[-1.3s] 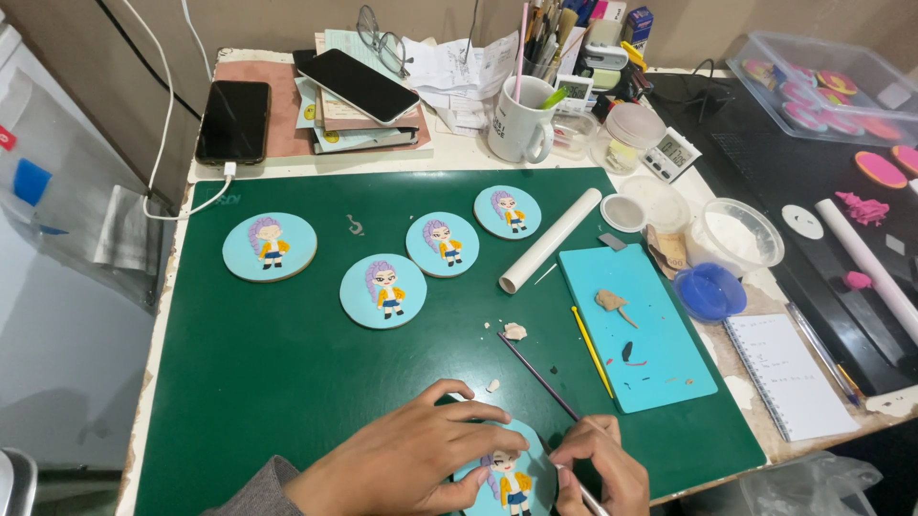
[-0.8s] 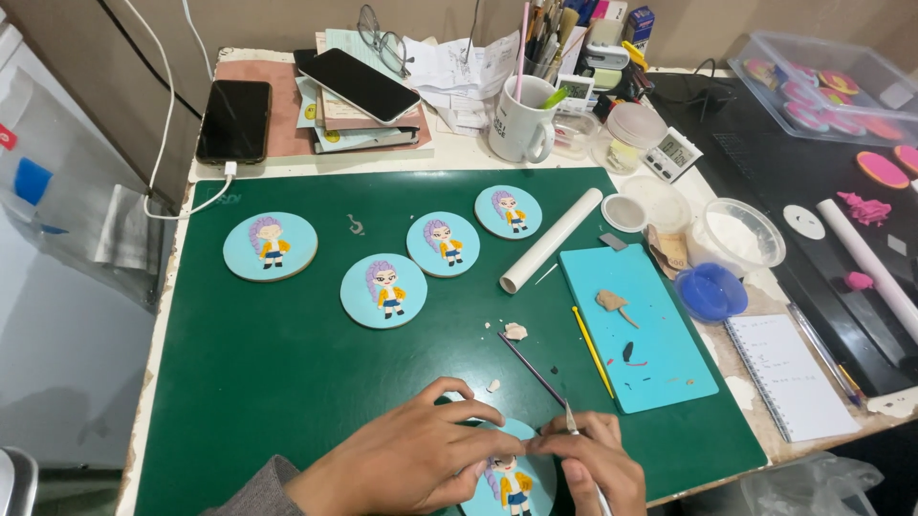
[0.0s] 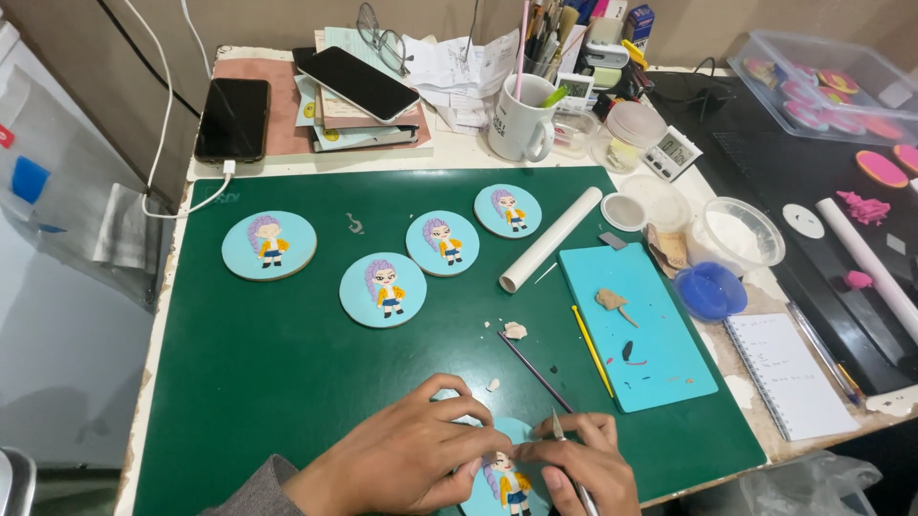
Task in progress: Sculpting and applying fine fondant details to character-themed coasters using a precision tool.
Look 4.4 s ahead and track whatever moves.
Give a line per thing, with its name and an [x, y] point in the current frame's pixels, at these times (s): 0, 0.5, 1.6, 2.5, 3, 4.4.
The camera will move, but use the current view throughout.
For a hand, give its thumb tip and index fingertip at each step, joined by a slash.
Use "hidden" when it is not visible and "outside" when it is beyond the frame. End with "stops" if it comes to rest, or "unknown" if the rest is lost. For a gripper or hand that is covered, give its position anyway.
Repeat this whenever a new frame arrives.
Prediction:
silver craft knife: [577, 473] [579, 476] [603, 410] [544, 420] [548, 414] [547, 424]
left hand: [480, 457]/[504, 452] [481, 458]/[503, 457] [471, 423]/[497, 402] [464, 393]/[473, 400] [467, 395]/[477, 393] [473, 393]/[476, 398]
right hand: [546, 456]/[517, 455] [556, 466]/[518, 467] [577, 385]/[596, 395] [495, 398]/[543, 432] [497, 392]/[538, 431] [488, 400]/[538, 431]

